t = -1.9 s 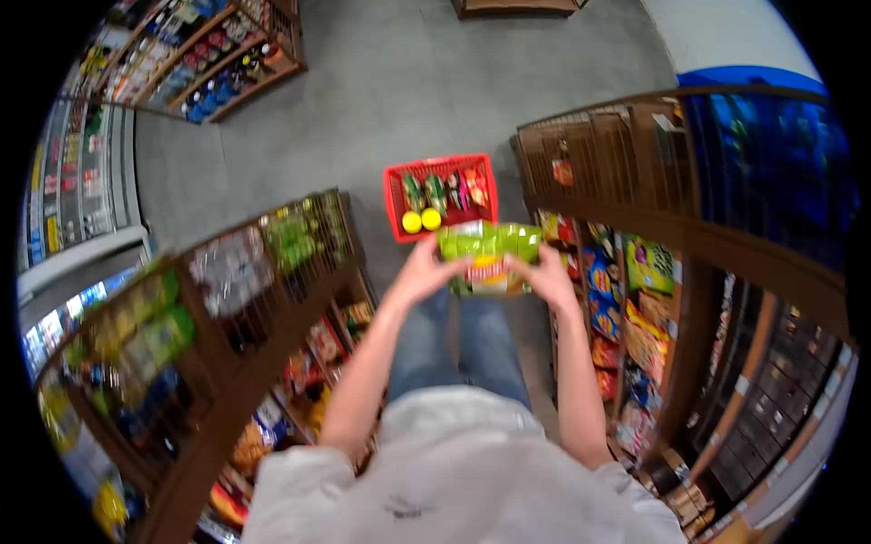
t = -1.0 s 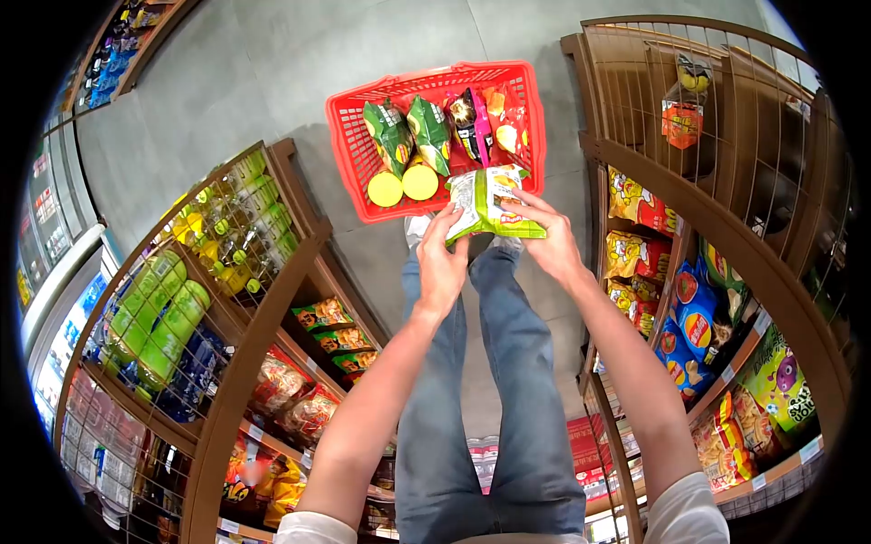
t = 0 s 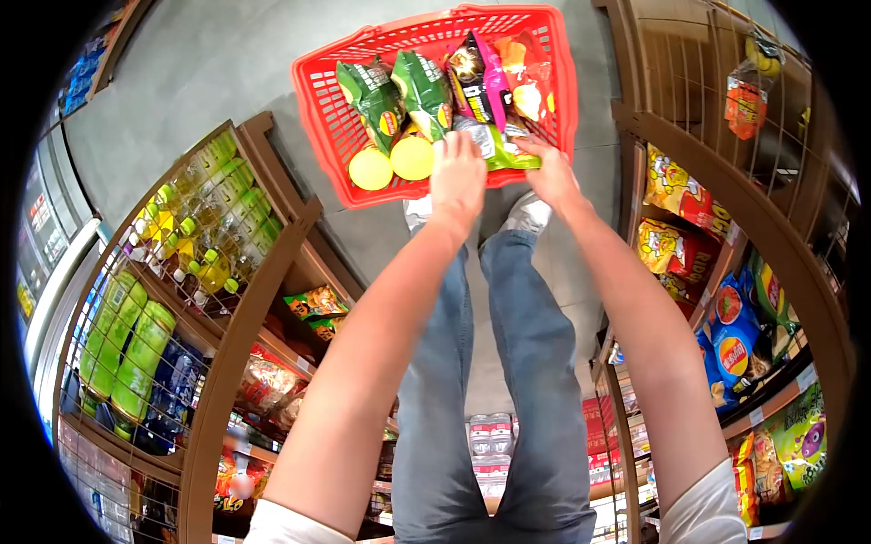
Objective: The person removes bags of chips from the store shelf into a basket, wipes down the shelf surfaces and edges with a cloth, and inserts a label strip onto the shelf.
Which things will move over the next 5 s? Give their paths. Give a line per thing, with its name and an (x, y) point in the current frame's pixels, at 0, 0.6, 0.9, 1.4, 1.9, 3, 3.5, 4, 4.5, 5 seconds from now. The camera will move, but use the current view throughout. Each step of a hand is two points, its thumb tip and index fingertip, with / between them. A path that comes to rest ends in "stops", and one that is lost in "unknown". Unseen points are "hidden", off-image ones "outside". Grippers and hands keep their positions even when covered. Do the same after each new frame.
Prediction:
left hand: (464, 171)/(466, 150) (463, 180)/(464, 160) (460, 215)/(457, 194) (506, 448)/(518, 438) unknown
right hand: (532, 169)/(513, 138) (532, 171)/(525, 140) (546, 198)/(542, 174) (598, 393)/(609, 405) unknown

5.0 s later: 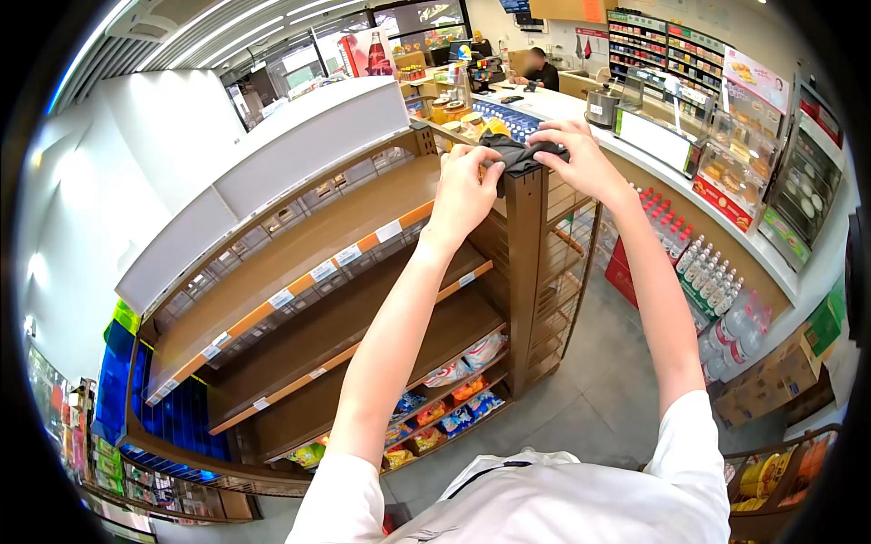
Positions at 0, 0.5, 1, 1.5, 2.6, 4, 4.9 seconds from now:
dark gray cloth: (519, 154) (452, 198) (326, 423) (345, 472) (283, 440) (285, 428) (293, 424)
left hand: (498, 163)/(492, 156) (394, 180)/(394, 173) (285, 395)/(290, 387) (330, 465)/(331, 455) (272, 445)/(265, 443) (301, 427)/(287, 410) (302, 423)/(297, 409)
right hand: (541, 154)/(536, 136) (470, 176)/(470, 163) (326, 402)/(329, 397) (351, 473)/(354, 449) (293, 435)/(288, 424) (336, 449)/(319, 424) (337, 452)/(321, 426)

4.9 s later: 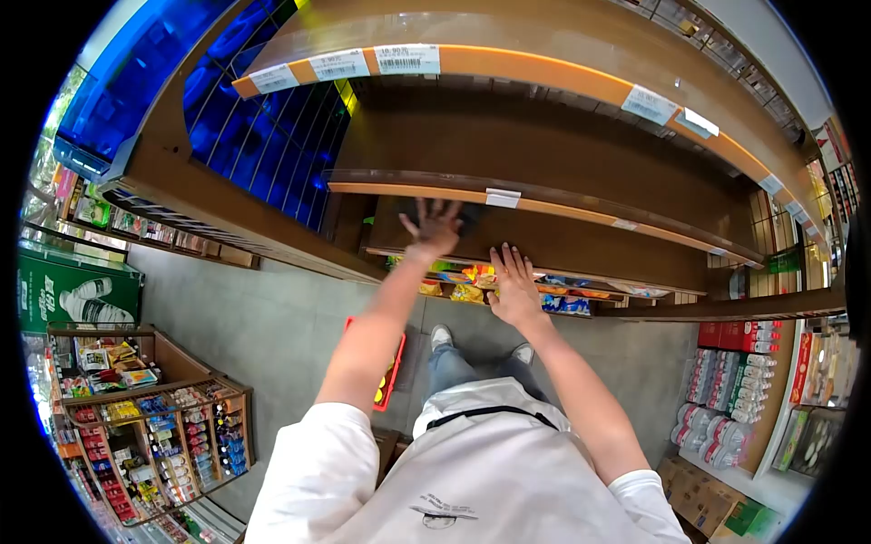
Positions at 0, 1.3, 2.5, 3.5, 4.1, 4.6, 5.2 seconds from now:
dark gray cloth: (438, 215) (511, 226) (440, 208) (466, 220) (589, 246) (586, 241) (600, 246)
left hand: (459, 224)/(457, 201) (527, 255)/(532, 219) (463, 234)/(454, 193) (490, 241)/(483, 210) (595, 263)/(600, 235) (594, 265)/(601, 236) (600, 274)/(604, 244)
right hand: (492, 294)/(495, 251) (546, 292)/(555, 263) (549, 290)/(554, 263) (616, 295)/(620, 276) (618, 297)/(619, 276) (612, 303)/(618, 276) (669, 302)/(670, 285)

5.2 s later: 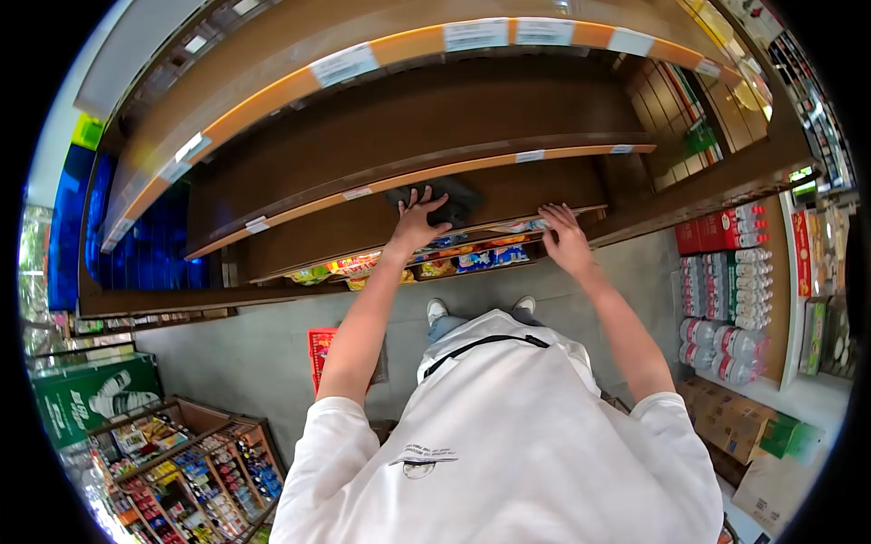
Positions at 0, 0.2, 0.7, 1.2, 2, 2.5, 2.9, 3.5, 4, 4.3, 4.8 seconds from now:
dark gray cloth: (440, 201) (464, 193) (460, 196) (503, 185) (519, 173) (453, 179) (404, 186) (427, 172) (337, 213) (377, 210) (381, 199)
left hand: (449, 229)/(447, 196) (477, 219)/(476, 185) (458, 217)/(462, 183) (501, 207)/(514, 176) (533, 200)/(535, 168) (552, 161)/(546, 147) (435, 183)/(417, 165) (438, 174)/(429, 165) (365, 217)/(348, 201) (404, 224)/(396, 203) (397, 214)/(400, 194)
right hand: (547, 231)/(541, 212) (540, 229)/(540, 210) (542, 227)/(539, 211) (540, 239)/(539, 213) (544, 238)/(540, 214) (552, 237)/(543, 212) (548, 235)/(542, 210) (551, 233)/(543, 209) (508, 233)/(504, 210) (444, 257)/(439, 232) (440, 252)/(446, 226)

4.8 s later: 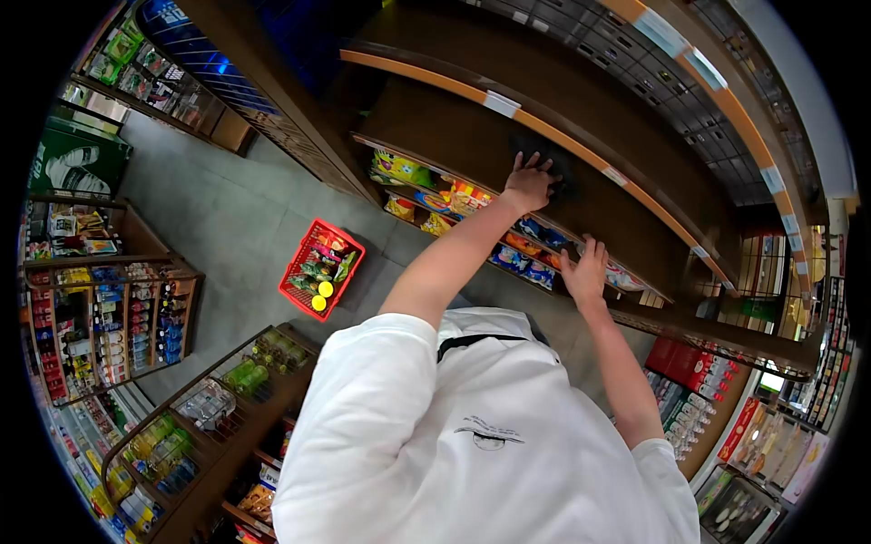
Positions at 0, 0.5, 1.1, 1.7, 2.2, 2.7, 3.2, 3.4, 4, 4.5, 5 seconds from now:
dark gray cloth: (542, 170) (442, 110) (426, 121) (435, 125) (459, 135) (483, 147) (425, 126) (476, 147) (492, 169) (501, 222) (600, 339)
left hand: (549, 193)/(558, 179) (463, 116)/(460, 103) (453, 142)/(441, 116) (456, 147)/(456, 119) (427, 110)/(430, 93) (472, 159)/(489, 155) (432, 148)/(437, 138) (475, 164)/(479, 155) (455, 174)/(483, 160) (468, 218)/(502, 211) (580, 340)/(603, 347)
right hand: (565, 252)/(584, 236) (567, 251)/(584, 239) (483, 223)/(494, 184) (464, 219)/(478, 181) (466, 216)/(480, 184) (461, 216)/(480, 182) (461, 215)/(480, 181) (464, 216)/(483, 183) (489, 213)/(480, 208) (549, 228)/(532, 225) (609, 337)/(612, 330)

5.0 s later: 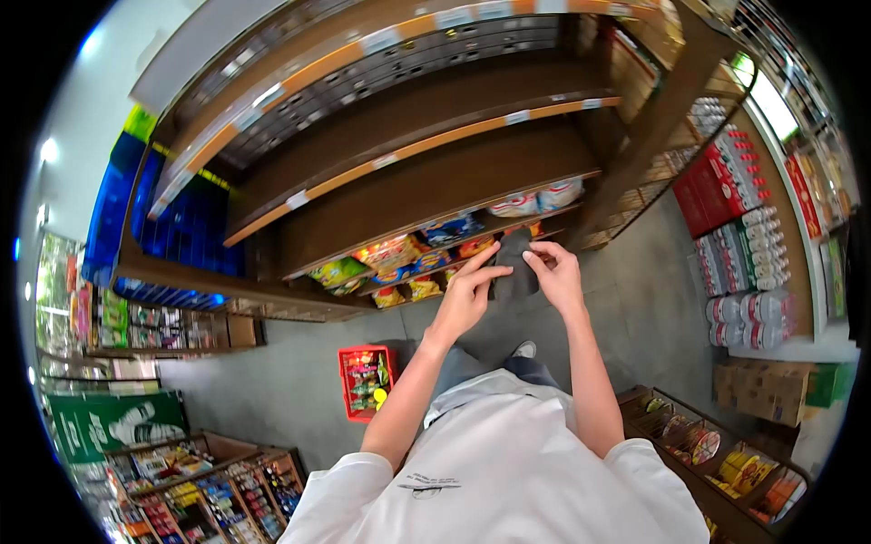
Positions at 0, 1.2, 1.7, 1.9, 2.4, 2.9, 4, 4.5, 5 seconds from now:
dark gray cloth: (513, 264) (661, 153) (692, 51) (695, 45) (659, 102) (659, 109) (610, 187) (599, 168) (605, 147)
left hand: (486, 281)/(510, 268) (655, 186)/(650, 142) (702, 99)/(689, 60) (706, 74)/(686, 41) (665, 127)/(669, 108) (672, 139)/(671, 117) (615, 218)/(619, 206) (599, 210)/(611, 191) (553, 139)/(564, 122)
right hand: (526, 255)/(530, 247) (681, 155)/(685, 143) (713, 63)/(731, 56) (706, 67)/(728, 53) (676, 118)/(687, 97) (675, 123)/(690, 100) (622, 195)/(623, 185) (608, 178)/(599, 170) (635, 137)/(624, 129)

